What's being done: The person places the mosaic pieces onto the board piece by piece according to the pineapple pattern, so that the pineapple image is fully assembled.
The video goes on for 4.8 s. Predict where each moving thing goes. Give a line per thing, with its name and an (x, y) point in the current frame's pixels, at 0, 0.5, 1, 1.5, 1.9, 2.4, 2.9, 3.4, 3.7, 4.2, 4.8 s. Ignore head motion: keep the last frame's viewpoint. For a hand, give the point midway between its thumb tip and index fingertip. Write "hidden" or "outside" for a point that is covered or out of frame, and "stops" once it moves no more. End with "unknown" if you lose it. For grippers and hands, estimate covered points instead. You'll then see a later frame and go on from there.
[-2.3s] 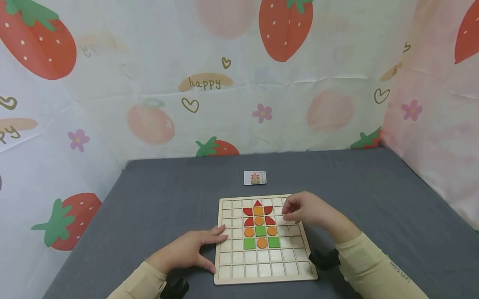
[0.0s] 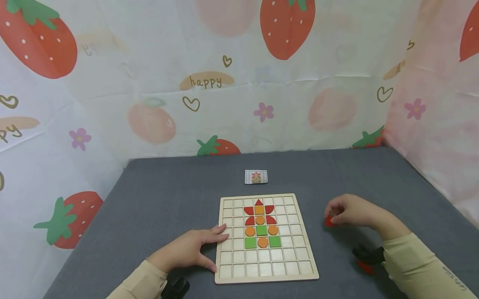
red quarter-circle mosaic piece: (329, 222) (301, 225) (276, 234) (259, 249) (252, 254) stops
right hand: (320, 216) (294, 219) (270, 226) (257, 239) (251, 244) (250, 245) (250, 245) (259, 233) (277, 225) (314, 228) (350, 234)

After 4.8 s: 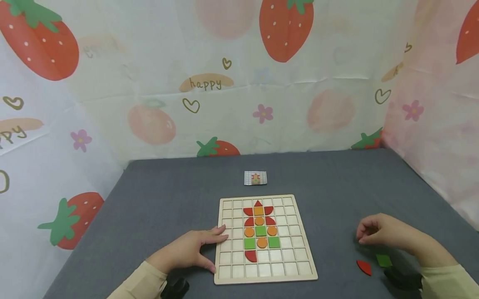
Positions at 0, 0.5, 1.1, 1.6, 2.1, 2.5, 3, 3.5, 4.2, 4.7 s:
green square mosaic piece: (384, 261) (384, 261) (381, 258) (349, 237) (312, 237) (289, 242) (269, 248) (263, 254) stops
right hand: (347, 234) (368, 248) (369, 247) (338, 228) (304, 227) (284, 232) (265, 237) (261, 241) (262, 245) (273, 232)

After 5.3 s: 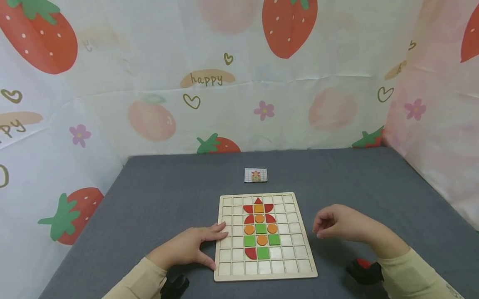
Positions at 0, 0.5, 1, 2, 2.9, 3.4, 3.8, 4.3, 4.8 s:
red quarter-circle mosaic piece: (364, 263) (364, 263) (361, 264) hidden (302, 238) (283, 244) (276, 251) stops
right hand: (309, 229) (339, 236) (350, 254) (336, 237) (294, 234) (275, 238) (272, 239) stops

